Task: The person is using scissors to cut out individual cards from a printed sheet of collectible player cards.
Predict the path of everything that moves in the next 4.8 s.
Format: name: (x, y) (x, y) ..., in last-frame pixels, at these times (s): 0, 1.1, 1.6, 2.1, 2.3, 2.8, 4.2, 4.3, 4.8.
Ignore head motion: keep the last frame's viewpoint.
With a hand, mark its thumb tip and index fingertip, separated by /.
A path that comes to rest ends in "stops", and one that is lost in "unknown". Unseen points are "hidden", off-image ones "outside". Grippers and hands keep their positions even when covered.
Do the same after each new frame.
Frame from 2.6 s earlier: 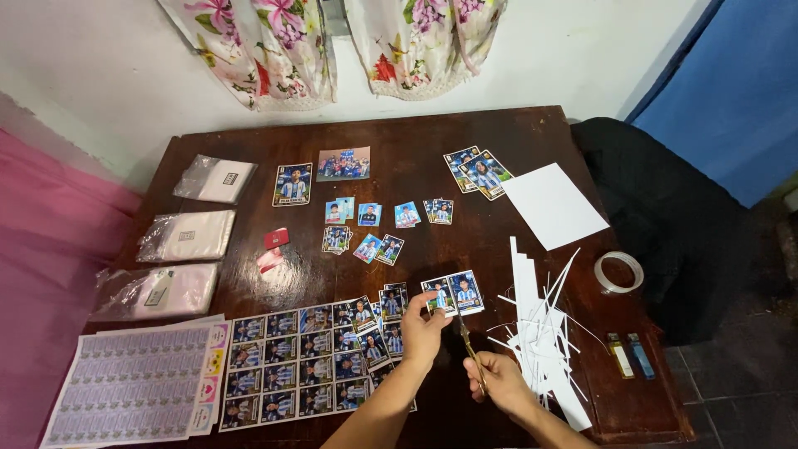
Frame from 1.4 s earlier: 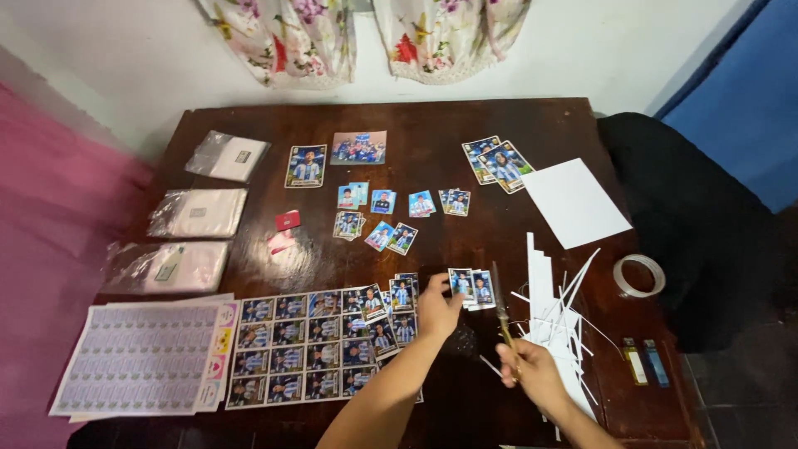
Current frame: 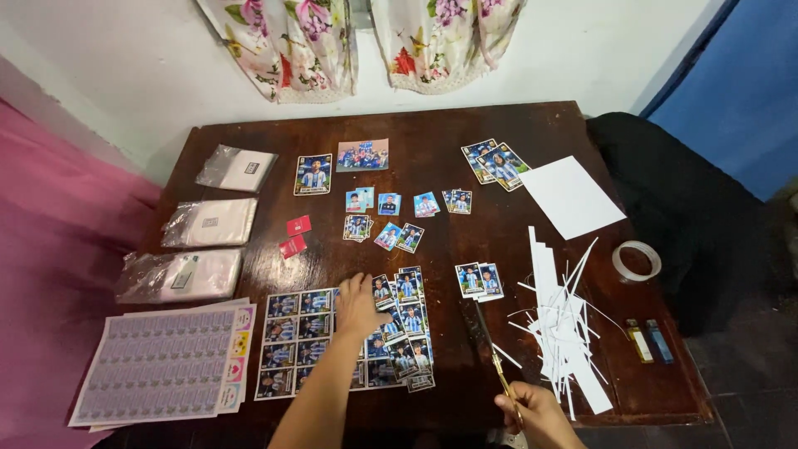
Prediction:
gold-handled scissors: (493, 352) (501, 234) (472, 238) (529, 259) (516, 252) (484, 342) (475, 327) stops
strip of player cards: (389, 312) (498, 337) (503, 323) (453, 294) (442, 294) (444, 288) (446, 293) stops
left hand: (390, 319)/(369, 278) (463, 309)/(463, 307) (465, 312)/(469, 308) (400, 295)/(405, 303) (431, 313)/(433, 320) (451, 293)/(451, 289) (455, 297)/(461, 300) stops
right hand: (500, 395)/(509, 409) (490, 255)/(495, 271) (469, 258)/(476, 271) (511, 298)/(516, 299) (500, 292)/(509, 293) (489, 375)/(486, 388) (476, 352)/(478, 370) stops

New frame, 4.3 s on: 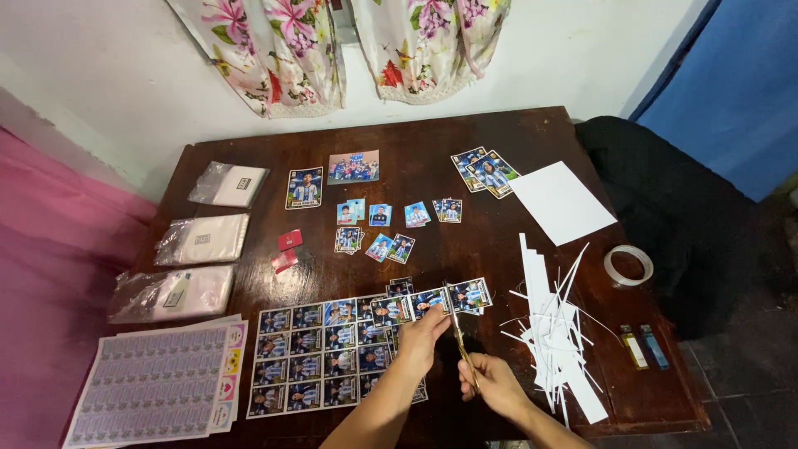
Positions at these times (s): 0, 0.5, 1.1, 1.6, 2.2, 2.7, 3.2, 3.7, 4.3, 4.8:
gold-handled scissors: (459, 337) (457, 337) (466, 342) (463, 339) (463, 338) (465, 341) (487, 335) (492, 346) (495, 342) (468, 299)
strip of player cards: (428, 303) (431, 304) (411, 300) (450, 300) (450, 301) (436, 305) (448, 299) stops
strip of player cards: (422, 344) (422, 344) (422, 344) (422, 344) (422, 344) (422, 344) (422, 344) (397, 333) (377, 329) (405, 386)
left hand: (438, 307)/(445, 309) (438, 307)/(443, 311) (408, 309)/(410, 314) (449, 308)/(452, 312) (449, 310)/(448, 315) (446, 311)/(437, 305) (437, 303)/(429, 286) (395, 327)/(381, 282) (382, 301)/(375, 282) (390, 327)/(393, 330)
right hand: (459, 362)/(464, 380) (457, 364)/(464, 381) (462, 362)/(469, 383) (462, 363)/(467, 383) (463, 361)/(467, 381) (463, 363)/(470, 381) (482, 359)/(485, 376) (494, 380)/(501, 400) (490, 379)/(495, 394) (450, 347)/(451, 340)

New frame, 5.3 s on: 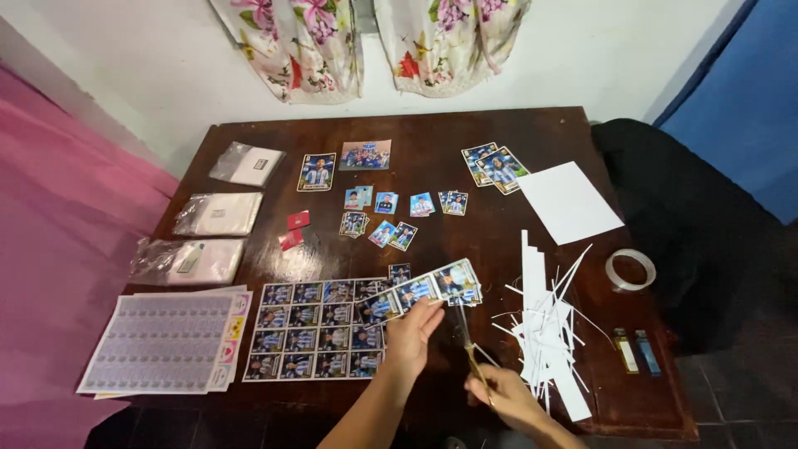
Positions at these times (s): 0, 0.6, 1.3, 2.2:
strip of player cards: (418, 293) (438, 291) (441, 288) (416, 300)
left hand: (424, 301)/(424, 292) (445, 305)/(449, 302) (448, 306)/(452, 307) (405, 318)/(403, 303)
right hand: (471, 382)/(473, 389) (467, 354)/(470, 371) (467, 357)/(473, 374) (463, 358)/(476, 377)

